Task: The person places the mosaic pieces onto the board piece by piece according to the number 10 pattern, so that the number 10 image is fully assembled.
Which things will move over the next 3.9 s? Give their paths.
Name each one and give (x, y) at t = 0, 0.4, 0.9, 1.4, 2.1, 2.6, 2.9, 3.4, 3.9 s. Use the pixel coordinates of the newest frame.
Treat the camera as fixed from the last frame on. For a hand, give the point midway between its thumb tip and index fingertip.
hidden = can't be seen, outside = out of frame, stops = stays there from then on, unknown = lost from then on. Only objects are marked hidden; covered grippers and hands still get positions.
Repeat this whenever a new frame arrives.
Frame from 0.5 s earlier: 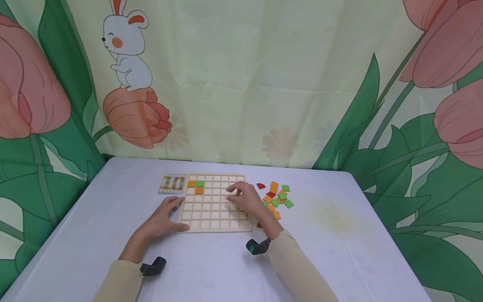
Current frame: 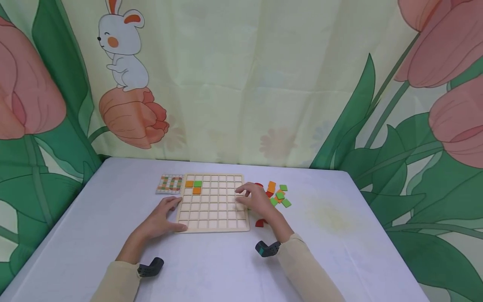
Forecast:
green square tile: hidden (251, 208) (251, 206) (251, 206) (247, 203) (238, 202) (232, 202) (222, 200) (215, 201)
right hand: (238, 196) (245, 200) (251, 206) (251, 207) (249, 204) (239, 203) (233, 203) (223, 201) (215, 202)

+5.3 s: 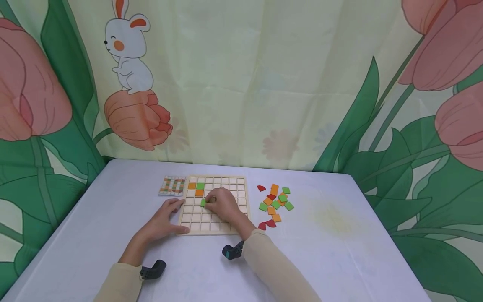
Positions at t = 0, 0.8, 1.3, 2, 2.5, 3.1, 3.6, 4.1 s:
right hand: (206, 205) (200, 203) (200, 202) (211, 203) (225, 205) (246, 209) (255, 210) (269, 214)

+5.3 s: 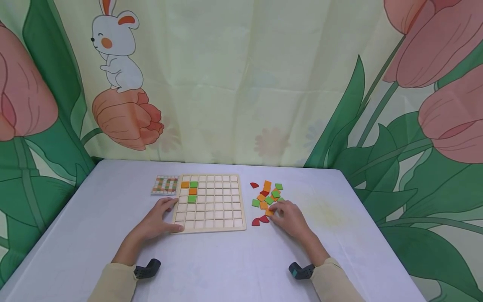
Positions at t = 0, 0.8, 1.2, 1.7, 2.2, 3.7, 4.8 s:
orange square tile: (269, 212) (256, 209) (247, 208) (235, 208) (221, 209) (194, 208) (190, 207)
right hand: (271, 214) (258, 210) (249, 209) (236, 209) (223, 210) (196, 210) (193, 209)

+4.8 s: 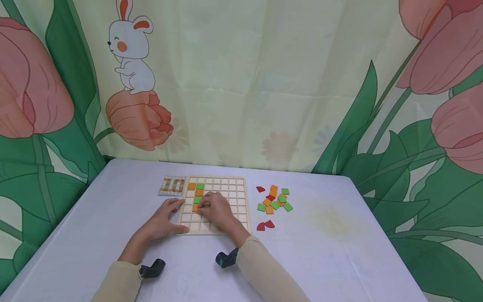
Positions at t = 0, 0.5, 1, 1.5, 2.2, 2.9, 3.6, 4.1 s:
green square tile: (262, 207) (262, 207) (262, 207) (262, 207) (261, 207) (232, 207) (205, 215) (197, 217)
right hand: (199, 211) (210, 210) (231, 208) (251, 209) (261, 208) (234, 209) (206, 218) (199, 219)

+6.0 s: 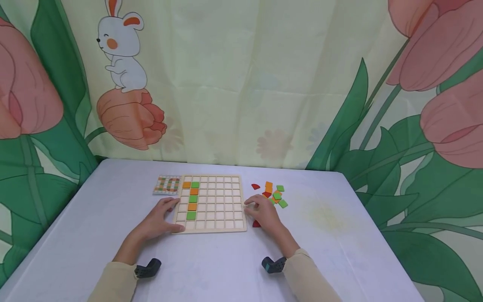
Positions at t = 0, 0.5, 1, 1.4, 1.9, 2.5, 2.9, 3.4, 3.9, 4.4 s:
orange square tile: (264, 207) (264, 207) (264, 208) (261, 208) (251, 207) (236, 207) (227, 207) (217, 209) (207, 212) (200, 214)
right hand: (246, 207) (265, 208) (266, 209) (262, 209) (253, 208) (238, 209) (230, 209) (219, 211) (208, 214) (202, 216)

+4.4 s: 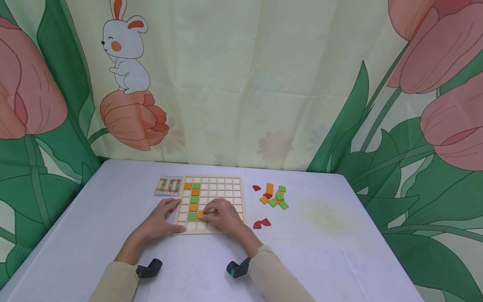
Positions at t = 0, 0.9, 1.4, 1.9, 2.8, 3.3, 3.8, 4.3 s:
orange square tile: (201, 215) (190, 215) (181, 216) stops
right hand: (203, 216) (192, 218) (184, 218) (186, 217) (221, 205) (254, 205) (265, 202) (265, 202)

